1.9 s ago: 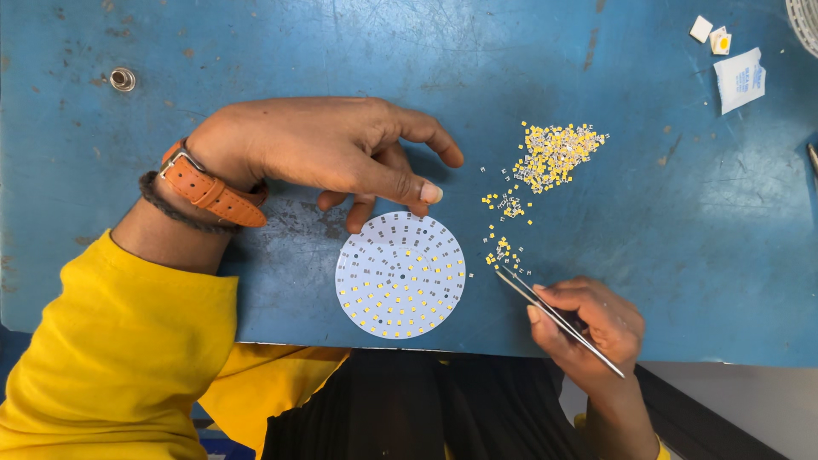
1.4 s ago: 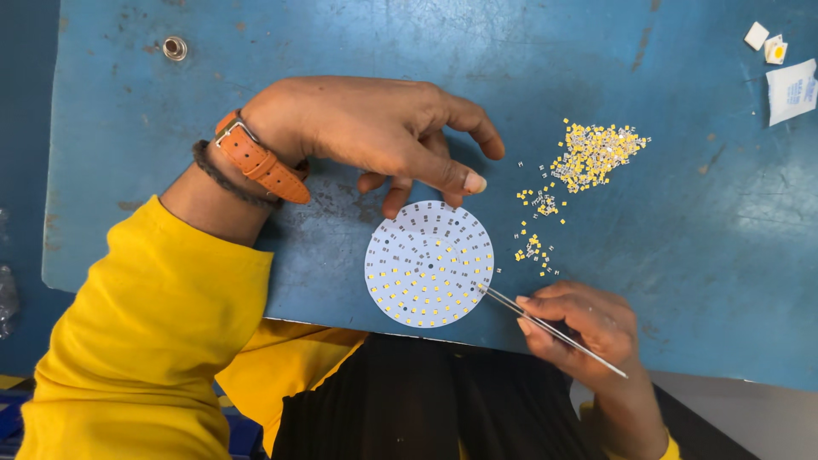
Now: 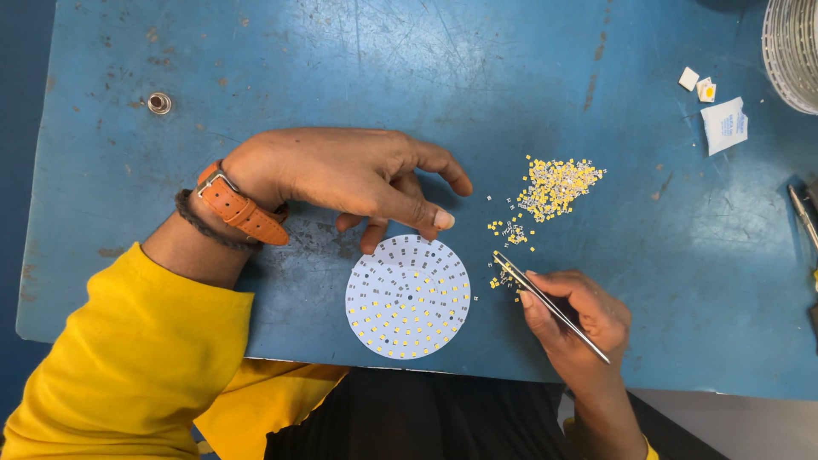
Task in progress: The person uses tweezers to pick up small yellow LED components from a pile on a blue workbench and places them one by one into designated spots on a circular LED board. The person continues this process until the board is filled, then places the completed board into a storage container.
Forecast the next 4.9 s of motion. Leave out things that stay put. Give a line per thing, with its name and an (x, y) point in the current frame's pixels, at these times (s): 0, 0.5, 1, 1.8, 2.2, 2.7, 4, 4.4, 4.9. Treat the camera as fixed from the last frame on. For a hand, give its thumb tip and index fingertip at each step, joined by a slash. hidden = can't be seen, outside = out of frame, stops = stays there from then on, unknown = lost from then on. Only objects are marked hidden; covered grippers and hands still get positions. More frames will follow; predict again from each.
metal tweezers: (552, 308) (510, 340) (516, 328) (569, 313) (560, 312) (508, 362) (560, 338) (564, 337) (563, 346)
tiny yellow LED chip: (496, 253) (437, 303) (440, 301) hidden hidden hidden hidden hidden hidden
tiny yellow LED chip: hidden hidden hidden hidden (497, 264) (441, 314) hidden hidden hidden
left hand: (448, 228)/(462, 189) (444, 227)/(470, 187) (445, 227)/(469, 185) (442, 225)/(462, 188) (450, 228)/(464, 187) (444, 227)/(469, 184) (446, 227)/(469, 187) (446, 229)/(469, 188) (451, 251)/(473, 206)
right hand: (524, 292)/(535, 278) (482, 342)/(485, 317) (491, 332)/(485, 306) (537, 295)/(548, 284) (529, 300)/(543, 288) (477, 352)/(488, 335) (529, 327)/(540, 310) (534, 320)/(551, 307) (531, 329)/(545, 315)

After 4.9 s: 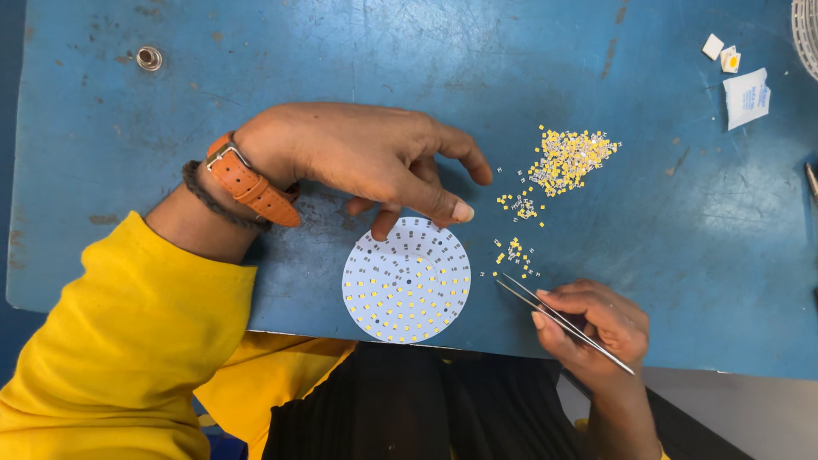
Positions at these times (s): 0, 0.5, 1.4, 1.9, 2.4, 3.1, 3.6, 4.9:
metal tweezers: (566, 325) (558, 332) (537, 342) (543, 331) (537, 331) (563, 312) (527, 335) (545, 324)
tiny yellow LED chip: (495, 273) (489, 285) (464, 303) (467, 292) (467, 292) hidden hidden hidden
tiny yellow LED chip: hidden hidden hidden hidden hidden (497, 261) (453, 296) (469, 291)
right hand: (534, 308)/(549, 294) (524, 318)/(537, 301) (500, 337)/(508, 317) (508, 323)/(515, 304) (501, 323)/(508, 305) (530, 296)/(547, 283) (492, 330)/(500, 312) (510, 320)/(513, 298)

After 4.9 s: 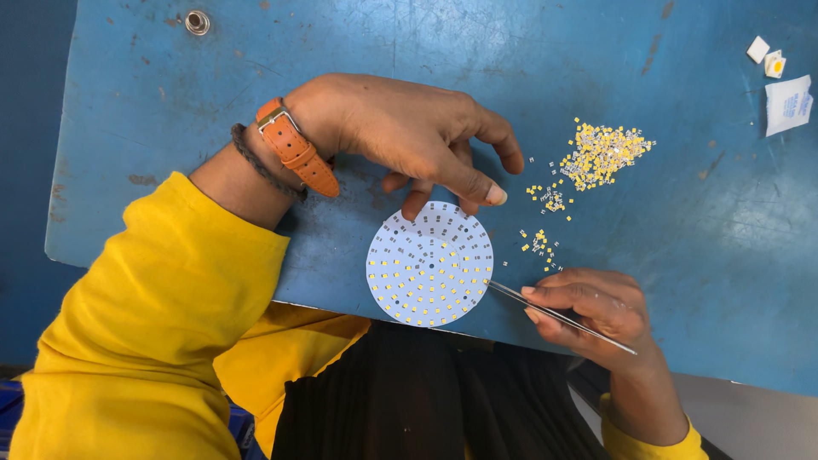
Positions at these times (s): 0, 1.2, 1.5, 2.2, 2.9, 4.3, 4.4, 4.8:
metal tweezers: (562, 318) (581, 309) (582, 306) (540, 355) (585, 306) (566, 315) (567, 313) (547, 311)
round white LED board: (429, 264) (429, 264) (429, 264) (429, 264) (429, 264) (424, 268) (420, 273) (412, 280)
tiny yellow LED chip: hidden (513, 256) (515, 253) (475, 302) hidden hidden hidden hidden
tiny yellow LED chip: hidden hidden hidden hidden hidden (483, 284) (483, 285) (465, 287)
left hand: (491, 204)/(515, 163) (492, 210)/(517, 169) (494, 211)/(515, 170) (486, 203)/(510, 163) (486, 208)/(514, 167) (498, 218)/(516, 182) (504, 230)/(520, 193) (520, 253)/(517, 222)
right hand: (527, 313)/(532, 290) (548, 293)/(564, 276) (550, 287)/(566, 275) (507, 338)/(521, 325) (555, 287)/(570, 274) (532, 313)/(540, 293) (532, 314)/(538, 292) (512, 311)/(518, 293)

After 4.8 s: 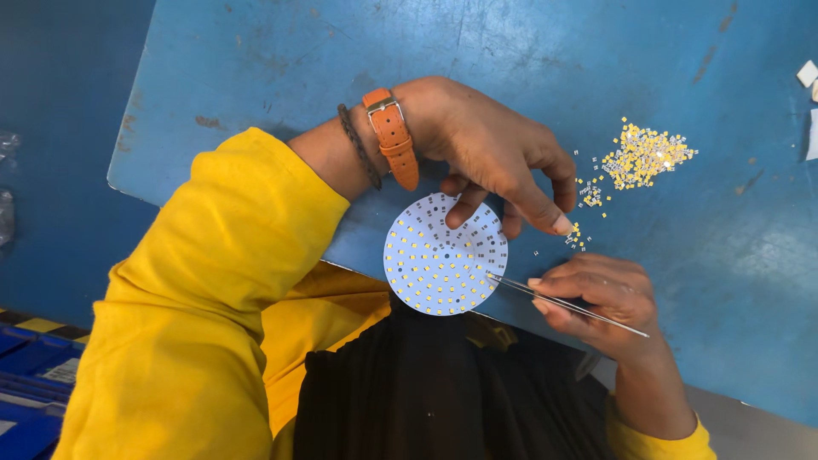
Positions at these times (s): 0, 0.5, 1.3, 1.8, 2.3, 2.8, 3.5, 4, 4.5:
metal tweezers: (569, 305) (582, 308) (610, 285) (571, 315) (594, 302) (732, 274) (713, 320) (564, 323) (766, 166)
round white LED board: (446, 254) (446, 254) (449, 252) (448, 251) (463, 259) (463, 259) (463, 259) (463, 259) (500, 186)
tiny yellow LED chip: hidden hidden (549, 230) (494, 283) hidden hidden hidden hidden hidden
left hand: (559, 237)/(551, 213) (564, 230)/(555, 211) (547, 235)/(550, 214) (548, 236)/(551, 210) (589, 223)/(604, 185) (388, 345)/(394, 337) (382, 248)/(397, 231) (505, 13)/(429, 59) outside/(521, 52)
right hand: (533, 302)/(542, 286) (545, 300)/(557, 284) (579, 271)/(593, 259) (538, 315)/(540, 294) (565, 296)/(572, 281) (746, 276)/(721, 270) (712, 306)/(698, 296) (543, 327)/(535, 316) (758, 144)/(738, 143)

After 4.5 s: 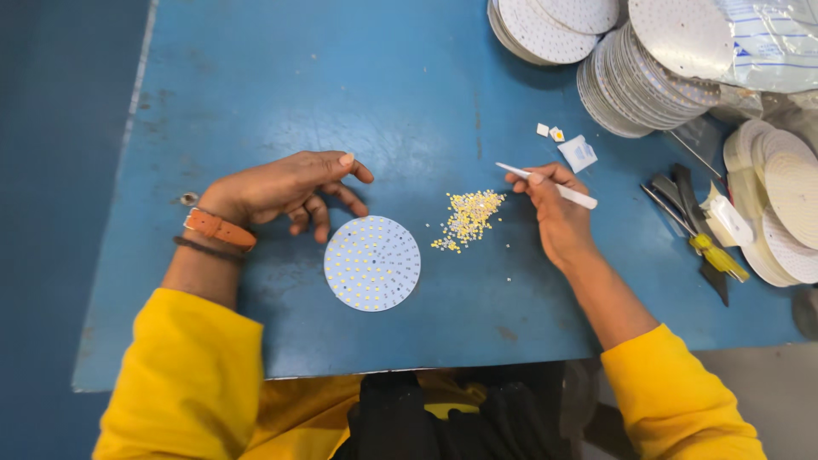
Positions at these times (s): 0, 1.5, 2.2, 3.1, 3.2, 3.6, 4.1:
metal tweezers: (547, 185) (487, 311) (463, 374) (525, 340) (524, 347) (508, 346) (509, 346)
round white LED board: (372, 263) (377, 299) stops
tiny yellow LED chip: hidden (441, 276) (408, 339) hidden hidden hidden hidden
left hand: (350, 154)/(365, 179) (372, 203)/(388, 216) (378, 210)/(384, 216) stops
right hand: (533, 175)/(526, 178) (464, 305)/(469, 286) (438, 361)/(445, 349) (499, 325)/(504, 316) (499, 328)/(505, 319) (485, 334)/(494, 320) (485, 335)/(492, 319)

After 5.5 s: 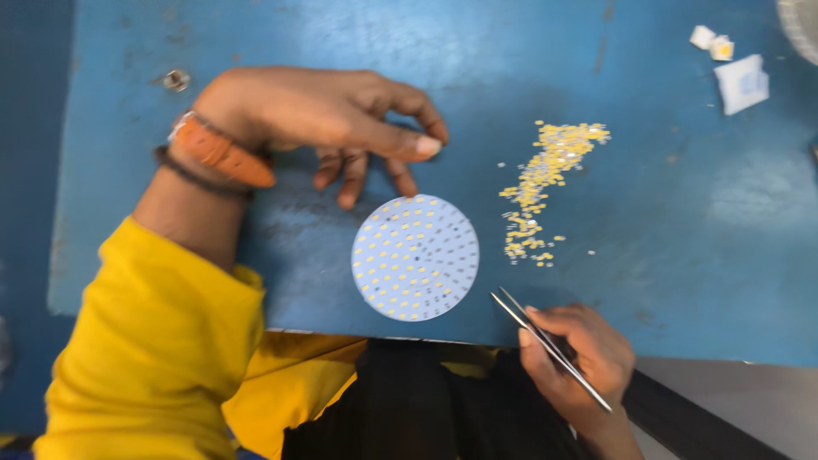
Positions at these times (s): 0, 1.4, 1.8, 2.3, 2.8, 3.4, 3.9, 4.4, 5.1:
metal tweezers: (553, 350) (592, 322) (520, 354) (592, 322) (585, 329) (504, 370) (497, 369) (592, 334) (587, 312)
tiny yellow LED chip: hidden (532, 261) (459, 295) hidden hidden hidden hidden hidden hidden
tiny yellow LED chip: hidden hidden hidden hidden (528, 266) (451, 305) (451, 303) hidden hidden
right hand: (522, 326)/(537, 315) (563, 302)/(577, 294) (490, 334)/(505, 325) (561, 304)/(572, 292) (554, 304)/(569, 296) (483, 343)/(496, 340) (475, 341)/(489, 337) (559, 309)/(568, 302) (562, 289)/(577, 279)

